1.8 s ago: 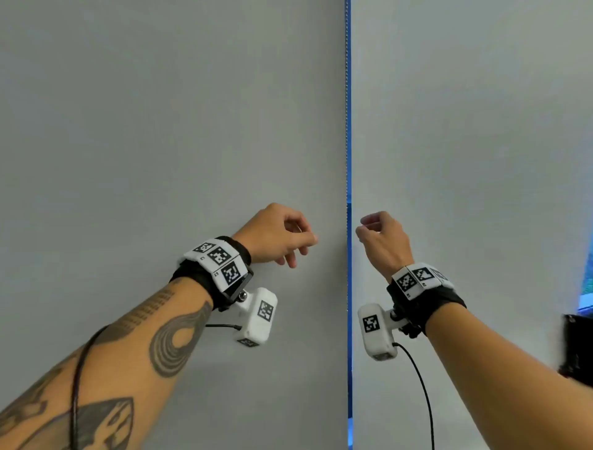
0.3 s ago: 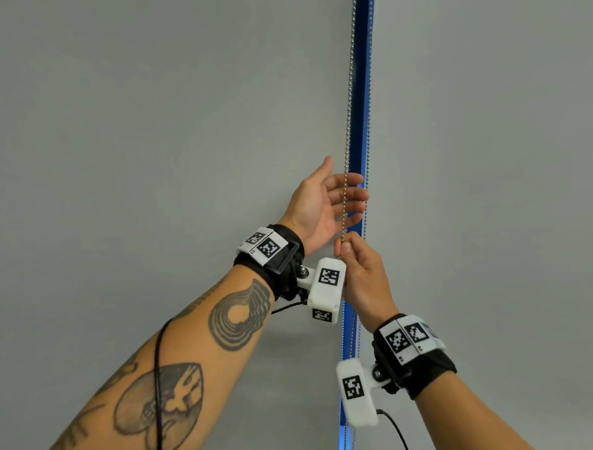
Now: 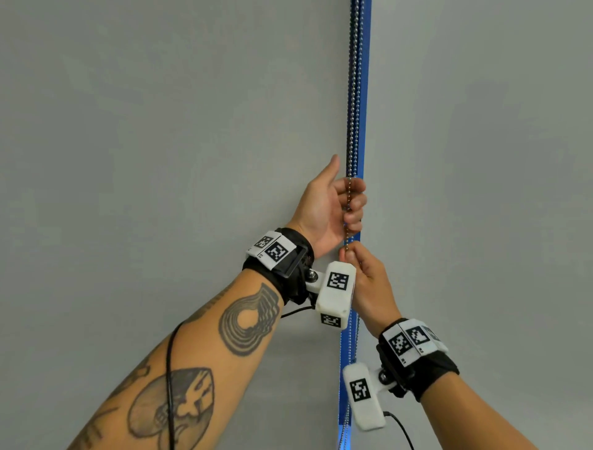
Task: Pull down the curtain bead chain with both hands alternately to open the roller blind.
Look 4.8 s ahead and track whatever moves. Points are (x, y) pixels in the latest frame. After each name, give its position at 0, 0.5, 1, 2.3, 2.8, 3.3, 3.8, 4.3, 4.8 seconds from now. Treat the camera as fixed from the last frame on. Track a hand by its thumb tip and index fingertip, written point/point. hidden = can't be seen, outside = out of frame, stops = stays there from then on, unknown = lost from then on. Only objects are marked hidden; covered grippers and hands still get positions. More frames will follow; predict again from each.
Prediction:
silver bead chain: (347, 227) (340, 226) (334, 206) (329, 227) (327, 208) (329, 219) (319, 218) (326, 210) (333, 225)
grey roller blind: (171, 213) (165, 211) (166, 207) (155, 215) (160, 210) (159, 214) (160, 212) (164, 204) (162, 196)
left hand: (339, 158)/(362, 192) (331, 165)/(327, 207) (331, 213)/(335, 256) (312, 138)/(311, 180) (322, 210)/(324, 245) (286, 167)/(325, 187) (309, 130)/(308, 173) (322, 198)/(322, 234) (306, 194)/(335, 220)
right hand: (345, 252)/(345, 267) (345, 268)/(335, 281) (343, 127)/(321, 144) (343, 211)/(328, 216) (335, 125)/(329, 153) (334, 169)/(345, 206) (315, 215)/(327, 245) (339, 126)/(315, 139) (342, 133)/(356, 175)

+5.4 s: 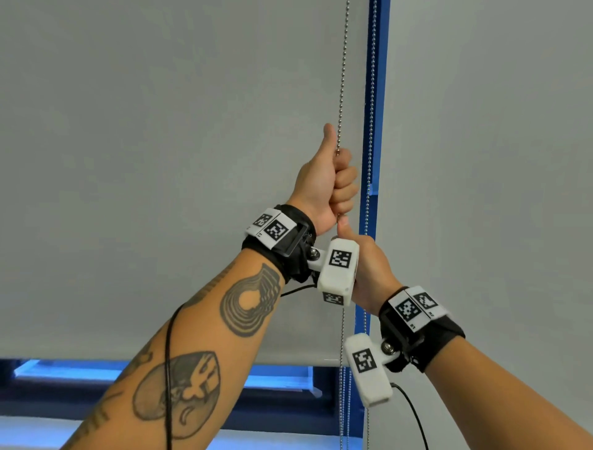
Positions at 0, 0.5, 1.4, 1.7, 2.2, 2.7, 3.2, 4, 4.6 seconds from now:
silver bead chain: (338, 221) (343, 228) (345, 216) (337, 219) (345, 208) (347, 216) (345, 208) (352, 215) (347, 224)
grey roller blind: (178, 181) (181, 167) (184, 139) (181, 131) (184, 110) (184, 99) (187, 76) (191, 46) hidden
left hand: (332, 127)/(328, 170) (337, 186)/(332, 231) (318, 144)/(356, 172) (330, 129)/(330, 171) (341, 189)/(335, 230) (336, 202)/(359, 238) (326, 122)/(359, 155) (349, 203)/(342, 240) (307, 164)/(348, 189)
right hand: (336, 214)/(343, 254) (367, 147)/(342, 164) (350, 198)/(356, 236) (336, 213)/(345, 246) (370, 131)/(344, 146) (367, 116)/(375, 160) (343, 200)/(352, 240) (355, 131)/(336, 150) (346, 183)/(360, 222)

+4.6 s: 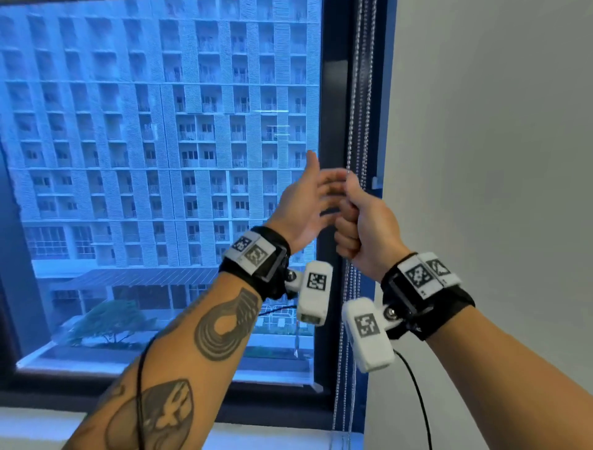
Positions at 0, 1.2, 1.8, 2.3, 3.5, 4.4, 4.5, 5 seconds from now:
silver bead chain: (350, 218) (359, 214) (357, 219) (350, 215) (355, 221) (349, 220) (353, 221) (356, 198)
left hand: (309, 155)/(351, 181) (353, 200)/(343, 240) (326, 143)/(362, 174) (346, 100)/(339, 149) (313, 150)/(349, 176) (344, 168)/(343, 210) (347, 172)/(344, 214) (350, 196)/(349, 230)
right hand: (350, 175)/(363, 216) (366, 111)/(375, 153) (359, 181)/(370, 224) (344, 210)/(343, 228) (360, 176)/(367, 220) (366, 136)/(349, 152) (362, 120)/(342, 138) (370, 82)/(380, 124)

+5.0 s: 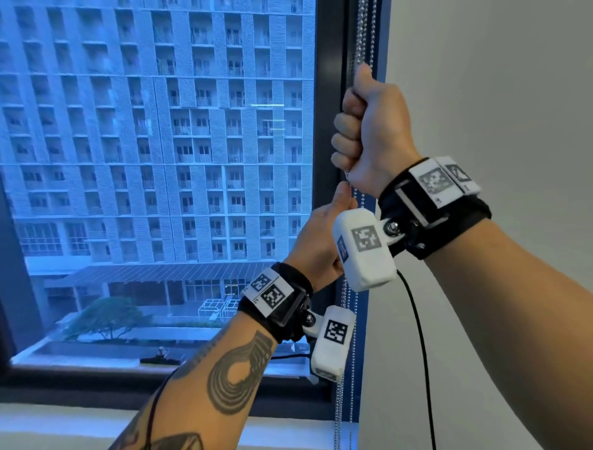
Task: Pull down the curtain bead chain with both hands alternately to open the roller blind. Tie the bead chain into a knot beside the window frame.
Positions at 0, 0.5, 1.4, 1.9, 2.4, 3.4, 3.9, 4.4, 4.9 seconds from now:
silver bead chain: (349, 190) (354, 221) (367, 186) (343, 191) (336, 222) (358, 208) (349, 196) (309, 227) (276, 242)
left hand: (344, 188)/(342, 222) (352, 220)/(345, 260) (352, 23)/(388, 68) (342, 55)/(344, 109) (327, 103)/(332, 156) (302, 124)/(344, 160) (343, 66)/(342, 112) (315, 127)/(324, 152) (280, 204)/(292, 213)
right hand: (362, 73)/(373, 115) (364, 121)/(375, 164) (369, 145)/(380, 183) (334, 239)/(318, 253) (389, 101)/(355, 131) (366, 139)/(375, 183) (353, 184)/(351, 216) (372, 215)/(371, 216) (340, 238)/(340, 230)

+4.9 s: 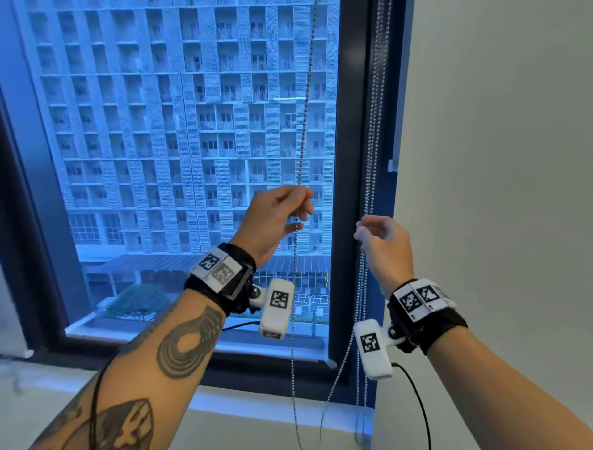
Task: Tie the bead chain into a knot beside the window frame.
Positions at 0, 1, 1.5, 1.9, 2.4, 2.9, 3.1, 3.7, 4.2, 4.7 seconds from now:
silver bead chain: (296, 227) (321, 232) (324, 257) (327, 251) (341, 221) (344, 209) (343, 204) (342, 193) (332, 201) (331, 197)
left hand: (301, 192)/(312, 200) (316, 213)/(320, 211) (324, 255)/(318, 236) (315, 245)/(320, 244) (347, 193)/(361, 204) (346, 204)/(324, 225) (347, 198)/(320, 233) (352, 178)/(332, 212) (332, 185)/(328, 192) (332, 170)/(322, 164)
right hand: (358, 226)/(358, 219) (335, 228)/(322, 226) (324, 265)/(307, 271) (329, 265)/(325, 278) (335, 223)/(324, 233) (355, 235)/(363, 225) (339, 231)/(334, 225) (344, 192)/(337, 209) (344, 200)/(342, 211) (360, 207)/(339, 204)

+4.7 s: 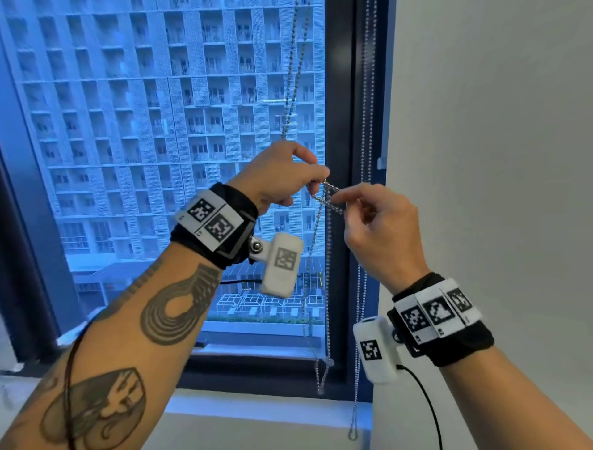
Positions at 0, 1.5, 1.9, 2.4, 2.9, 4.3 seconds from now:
silver bead chain: (324, 195) (338, 196) (330, 198) (319, 207) (325, 212) (339, 207)
left hand: (325, 169)/(315, 163) (311, 185)/(317, 200) (302, 183)/(311, 199) (298, 181)/(297, 185) (317, 181)/(320, 186) (334, 201)/(305, 177)
right hand: (353, 204)/(333, 201) (358, 189)/(366, 204) (382, 182)/(399, 205) (343, 237)/(350, 250) (333, 232)/(330, 240) (346, 211)/(343, 222)

